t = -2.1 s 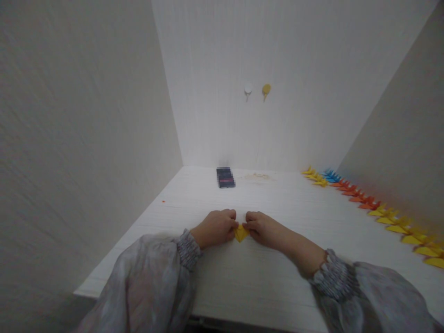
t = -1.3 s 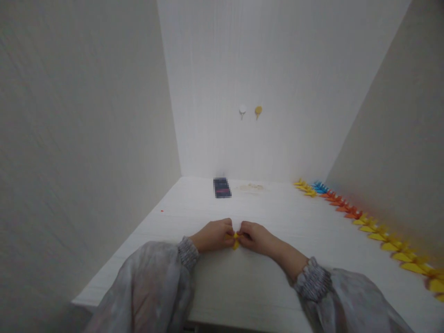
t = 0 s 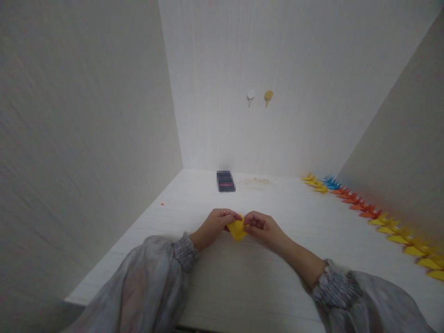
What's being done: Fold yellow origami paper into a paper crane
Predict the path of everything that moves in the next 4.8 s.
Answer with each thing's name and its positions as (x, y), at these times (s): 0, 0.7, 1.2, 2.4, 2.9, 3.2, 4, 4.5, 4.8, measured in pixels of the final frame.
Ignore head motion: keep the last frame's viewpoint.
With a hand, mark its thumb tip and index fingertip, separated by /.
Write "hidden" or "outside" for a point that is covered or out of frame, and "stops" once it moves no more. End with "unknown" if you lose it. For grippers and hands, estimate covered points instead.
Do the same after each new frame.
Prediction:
left hand: (238, 218)/(240, 220) (236, 226)/(243, 221) (236, 226)/(243, 223) (242, 229)/(243, 224) (241, 233)/(243, 224) (241, 229)/(242, 225) (243, 225)/(241, 220) stops

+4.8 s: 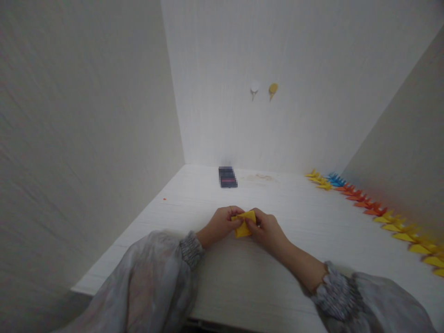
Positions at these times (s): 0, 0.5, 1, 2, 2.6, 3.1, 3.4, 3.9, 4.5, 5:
yellow origami paper: (245, 223) (246, 220) (247, 225) (248, 225) (249, 233) (246, 233) stops
left hand: (247, 221)/(247, 218) (239, 205)/(247, 216) (244, 213)/(250, 218) (248, 220)/(249, 220) (249, 231)/(251, 228) (246, 229)/(248, 228) stops

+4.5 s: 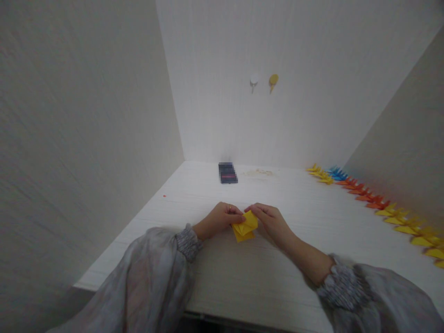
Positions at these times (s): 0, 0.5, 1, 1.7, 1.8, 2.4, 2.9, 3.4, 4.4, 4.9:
yellow origami paper: (245, 227) (244, 226) (247, 227) (248, 224) (248, 224) (248, 223) (248, 224) (246, 231) (240, 210) (239, 209)
left hand: (247, 220)/(246, 221) (246, 220)/(245, 220) (249, 223)/(247, 221) (251, 227)/(244, 218) (251, 227)/(245, 217) (251, 232)/(246, 217) (252, 229)/(247, 219) (251, 223)/(244, 223) (243, 205)/(235, 203) (239, 203)/(234, 202)
right hand: (252, 207)/(245, 213) (251, 206)/(248, 213) (251, 209)/(247, 214) (252, 208)/(246, 211) (252, 207)/(247, 211) (253, 205)/(248, 211) (252, 203)/(249, 214) (258, 200)/(252, 209) (251, 207)/(248, 201) (248, 214)/(247, 210)

